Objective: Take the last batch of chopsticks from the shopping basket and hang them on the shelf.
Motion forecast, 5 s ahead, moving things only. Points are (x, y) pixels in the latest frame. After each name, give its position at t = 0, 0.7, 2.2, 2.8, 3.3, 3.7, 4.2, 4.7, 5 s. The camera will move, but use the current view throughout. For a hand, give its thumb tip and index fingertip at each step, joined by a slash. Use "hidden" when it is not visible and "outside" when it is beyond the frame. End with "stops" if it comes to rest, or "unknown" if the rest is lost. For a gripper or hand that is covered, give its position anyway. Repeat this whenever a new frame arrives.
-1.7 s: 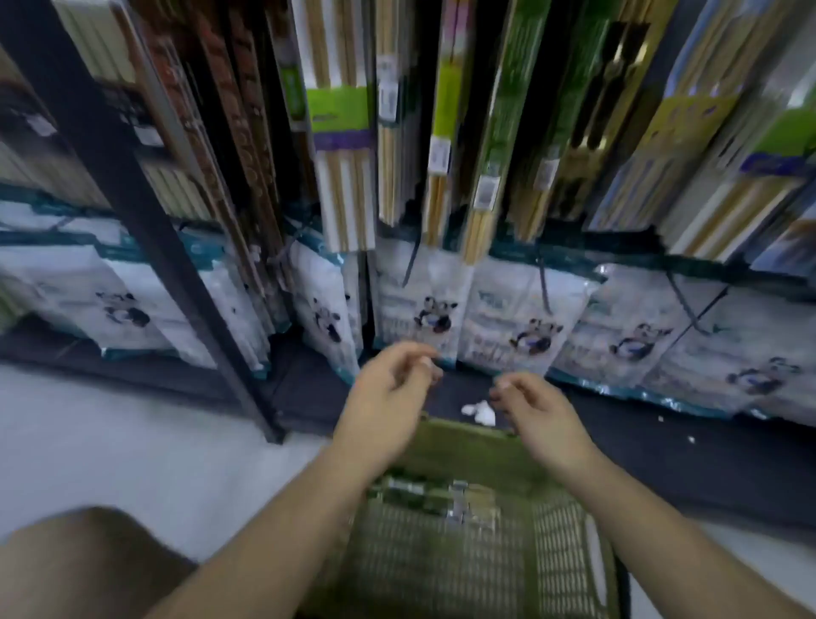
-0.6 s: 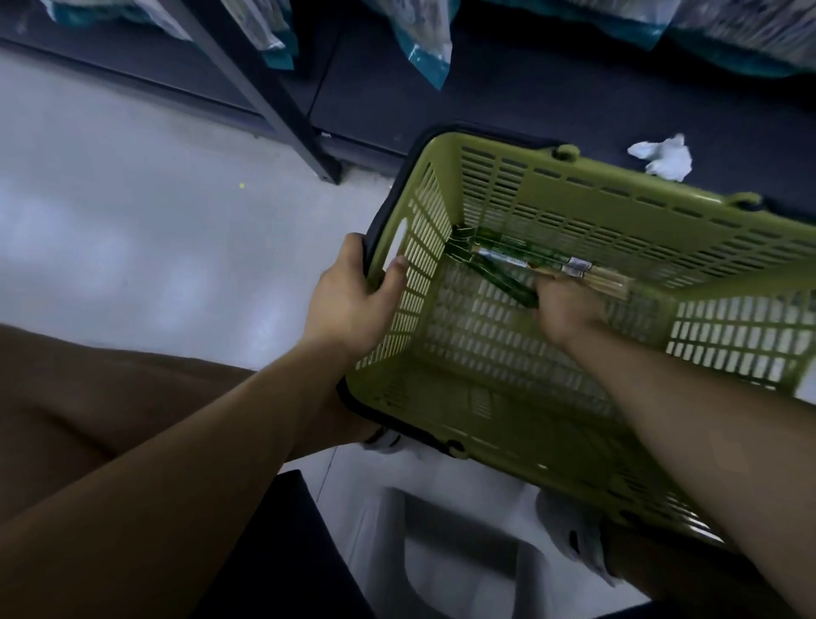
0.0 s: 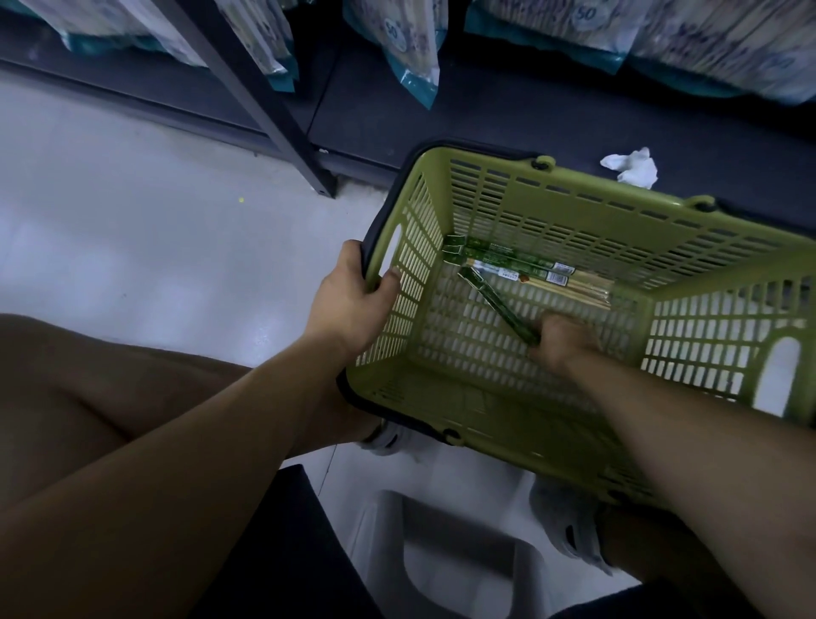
left hand: (391, 265)/(372, 272) (418, 178)/(418, 206) (431, 193)/(423, 223) outside unknown
right hand: (530, 348)/(535, 334) (407, 298)/(422, 309) (491, 298)/(508, 304) (689, 168)/(737, 260) unknown

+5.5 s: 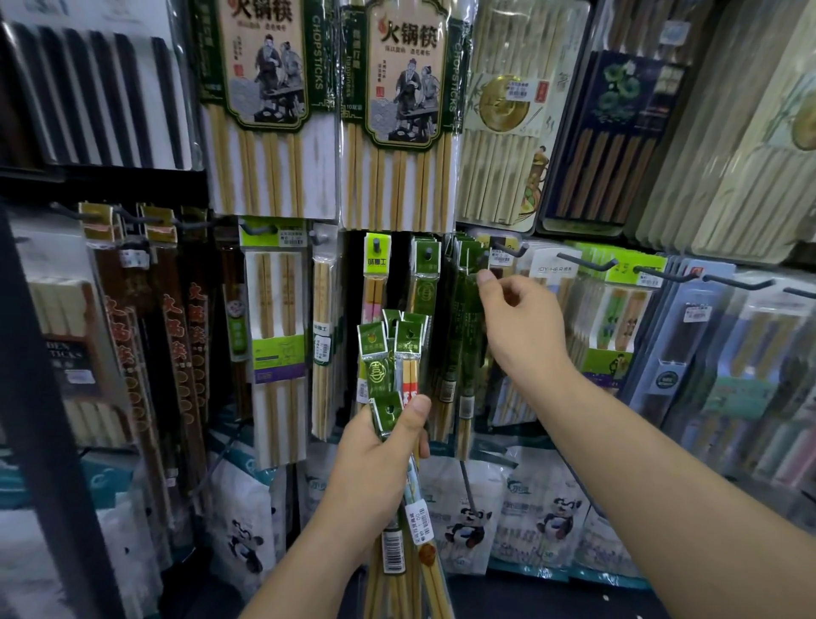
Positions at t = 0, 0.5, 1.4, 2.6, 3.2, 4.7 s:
green chopstick pack with white sticker: (417, 513) (422, 540) (487, 396) (464, 347) (468, 307) hidden
green chopstick pack with white sticker: hidden hidden hidden hidden (424, 434) (457, 352)
green chopstick pack with red band: (407, 444) (398, 466) (398, 481) (408, 482) (418, 487) (416, 479)
left hand: (418, 394)/(419, 435) (412, 388)/(415, 426) (391, 389)/(406, 430) (409, 394)/(424, 428) (402, 394)/(430, 408) (410, 398)/(419, 424)
right hand: (486, 266)/(481, 301) (400, 461)/(421, 440) (493, 297)/(486, 347) (465, 325)/(464, 349) (446, 348)/(454, 374) (485, 274)/(483, 307)

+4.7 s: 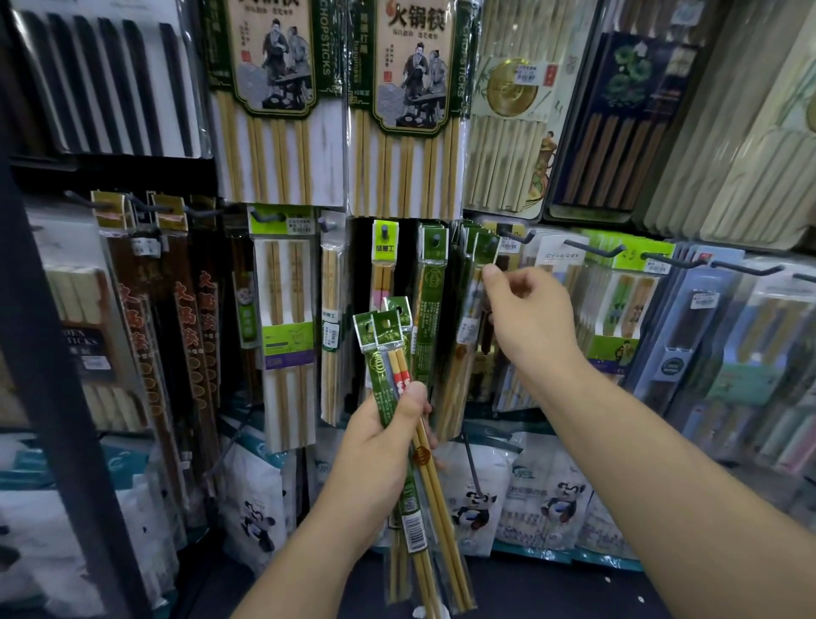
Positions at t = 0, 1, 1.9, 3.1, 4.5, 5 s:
green chopstick pack with red band: (425, 459) (482, 376) (474, 364) hidden hidden hidden
green chopstick pack: (403, 470) (392, 473) (396, 466) (467, 363) (483, 337) hidden
green chopstick pack: hidden (400, 454) (405, 447) (398, 453) (450, 424) (488, 370)
left hand: (419, 382)/(427, 408) (395, 384)/(416, 417) (397, 393)/(421, 404) (399, 387)/(426, 388) (452, 383)/(451, 358) (476, 325)/(478, 332)
right hand: (492, 261)/(490, 293) (496, 258)/(482, 282) (499, 250)/(498, 278) (502, 249)/(509, 294) (455, 306)/(449, 337) (498, 250)/(500, 297)

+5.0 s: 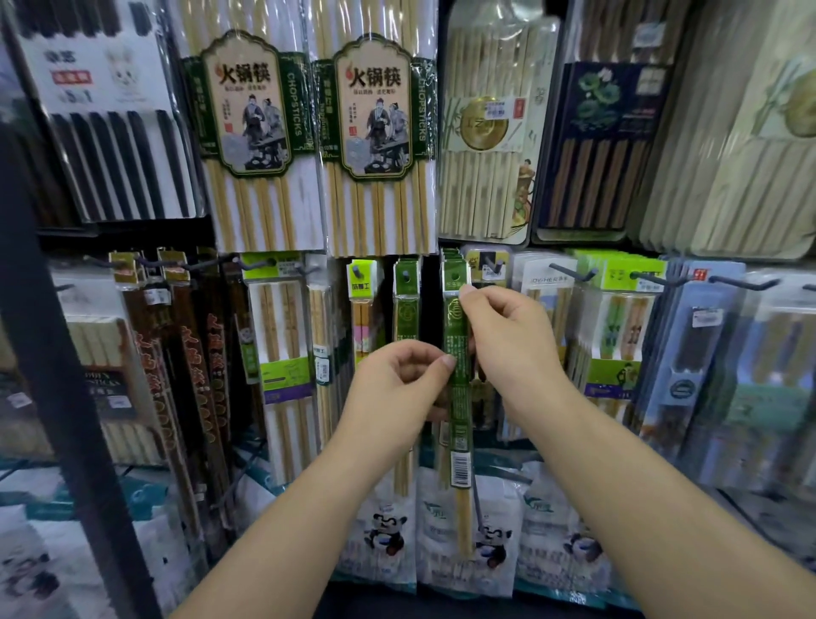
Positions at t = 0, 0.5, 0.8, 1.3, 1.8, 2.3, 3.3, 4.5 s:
green chopstick pack: (459, 402) (464, 410) (466, 411) (465, 399) (451, 361) stops
left hand: (450, 357)/(451, 364) (453, 358)/(455, 364) (455, 355)/(455, 361) (446, 373)/(451, 372) (462, 391)/(434, 357) (453, 349)/(433, 342) (372, 380)/(379, 367) (399, 380)/(405, 376)
right hand: (466, 282)/(474, 328) (470, 278)/(487, 330) (475, 275)/(492, 326) (471, 290)/(485, 342) (480, 349)/(468, 345) (474, 350)/(455, 333) (426, 386)/(419, 352) (416, 381)/(419, 363)

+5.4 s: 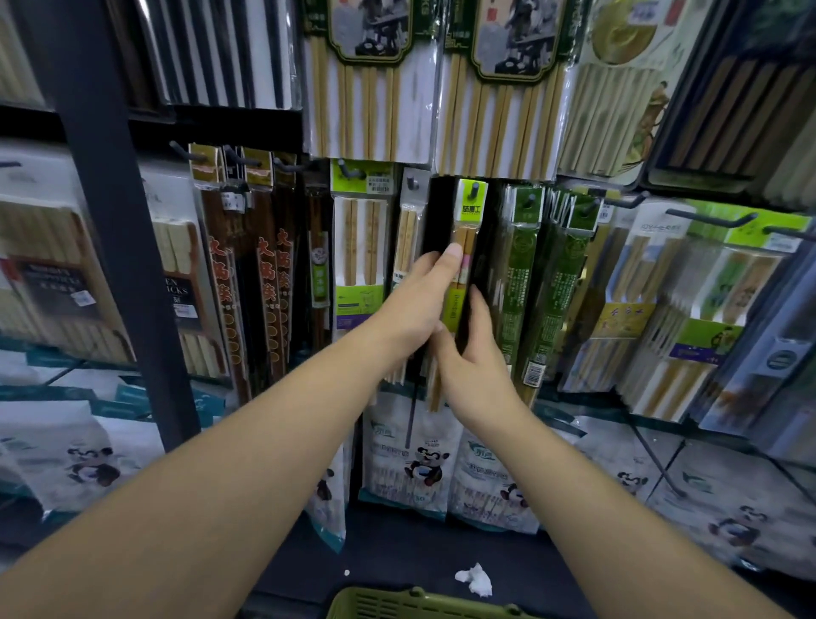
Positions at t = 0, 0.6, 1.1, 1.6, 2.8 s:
left hand: (459, 244)/(452, 256) (436, 265)/(466, 280) (438, 297)/(460, 315) (427, 354)/(443, 356) (400, 281)/(422, 290)
right hand: (434, 316)/(465, 275) (458, 285)/(442, 284) (452, 322)/(432, 318) (443, 350)/(473, 302) (406, 297)/(414, 284)

